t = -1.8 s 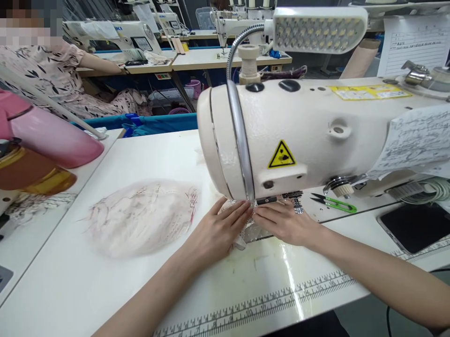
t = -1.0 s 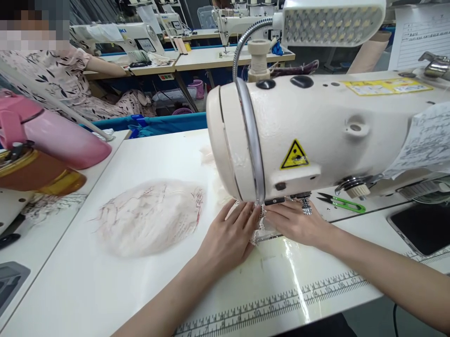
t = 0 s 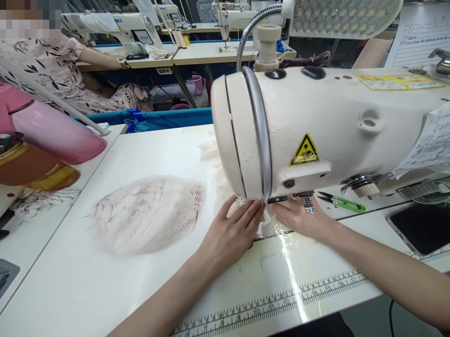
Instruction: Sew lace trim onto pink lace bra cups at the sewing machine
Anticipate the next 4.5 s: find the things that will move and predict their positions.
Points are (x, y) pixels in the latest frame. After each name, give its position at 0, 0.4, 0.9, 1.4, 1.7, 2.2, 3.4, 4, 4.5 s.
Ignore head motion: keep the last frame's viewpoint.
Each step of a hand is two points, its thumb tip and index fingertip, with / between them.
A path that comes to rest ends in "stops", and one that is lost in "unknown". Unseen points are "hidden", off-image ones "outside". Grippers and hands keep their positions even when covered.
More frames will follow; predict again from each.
pink lace bra cup: (260, 219) (257, 217) (250, 211) (249, 212) (256, 211) (256, 227) (258, 223) (256, 216) (255, 215)
left hand: (254, 225)/(265, 208) (246, 219)/(257, 213) (255, 232)/(258, 235) (258, 236)/(252, 242) (258, 234)/(266, 218) (253, 233)/(266, 209) (253, 231)/(267, 207) (256, 228)/(262, 218) (253, 220)/(256, 215)
right hand: (282, 206)/(269, 205) (280, 210)/(264, 210) (273, 222)/(264, 224) (268, 236)/(266, 240) (270, 234)/(266, 238) (267, 235)/(263, 239) (281, 212)/(277, 218) (275, 217)/(268, 222) (275, 213)/(264, 219)

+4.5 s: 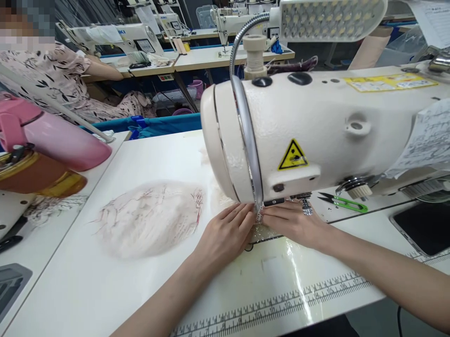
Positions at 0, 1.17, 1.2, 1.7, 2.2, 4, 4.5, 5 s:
pink lace bra cup: (255, 217) (244, 205) (244, 205) (241, 204) (239, 203) (245, 205) (245, 205) hidden
pink lace bra cup: (150, 218) (150, 218) (150, 218) (150, 218) (150, 218) (156, 215) outside (263, 260)
left hand: (253, 222)/(257, 217) (260, 223)/(265, 207) (260, 223)/(265, 206) (260, 221)/(260, 206) (260, 221)/(260, 207) (169, 227)/(177, 235) unknown
right hand: (275, 215)/(264, 221) (276, 204)/(270, 192) (276, 204)/(270, 191) (272, 214)/(264, 206) (269, 217)/(263, 206) unknown

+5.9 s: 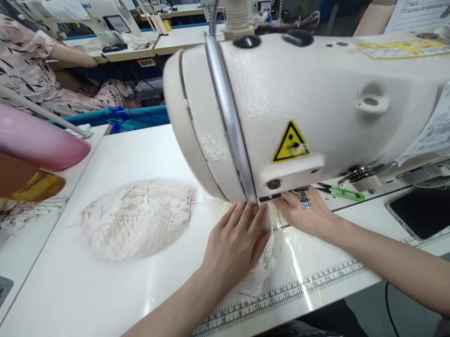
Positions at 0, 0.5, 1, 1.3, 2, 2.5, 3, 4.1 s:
pink lace bra cup: (256, 255) (258, 250) (259, 251) (256, 248) (258, 226) (258, 224) (256, 227) (257, 223)
left hand: (268, 232)/(267, 205) (268, 227)/(266, 202) (267, 227)/(266, 201) (267, 226)/(266, 200) (239, 264)/(248, 257) (255, 232)/(263, 235) (256, 236)/(266, 231) (254, 233)/(266, 220)
right hand: (289, 203)/(268, 195) (294, 201)/(269, 194) (287, 200)/(264, 191) (285, 198)/(272, 194) (284, 219)/(272, 224) (276, 228)/(270, 225) (273, 225)/(270, 230) (274, 217)/(267, 221)

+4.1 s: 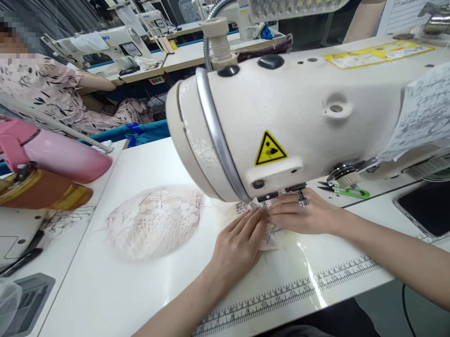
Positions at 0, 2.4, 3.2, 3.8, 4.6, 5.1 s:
pink lace bra cup: (260, 223) (257, 214) (255, 216) (256, 216) (256, 214) (254, 213)
left hand: (258, 233)/(269, 219) (256, 225)/(264, 213) (250, 221)/(258, 211) (254, 219)/(260, 203) (259, 220)/(266, 203) (253, 224)/(261, 210)

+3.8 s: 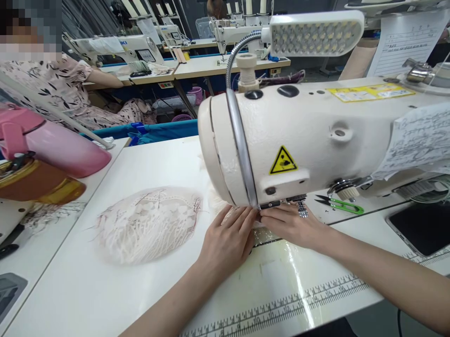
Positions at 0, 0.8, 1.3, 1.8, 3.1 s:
pink lace bra cup: (255, 225) (256, 223) (253, 221) (251, 218) (245, 210)
right hand: (276, 216)/(269, 221) (276, 210)/(266, 214) (275, 216)/(262, 214) (268, 220)/(260, 221) (277, 211)/(262, 209)

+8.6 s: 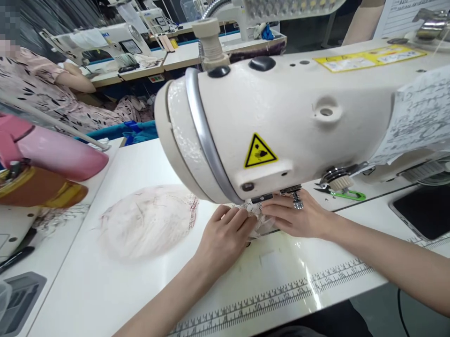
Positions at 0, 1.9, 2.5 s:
left hand: (242, 221)/(255, 221) (247, 227)/(263, 210) (240, 224)/(254, 208)

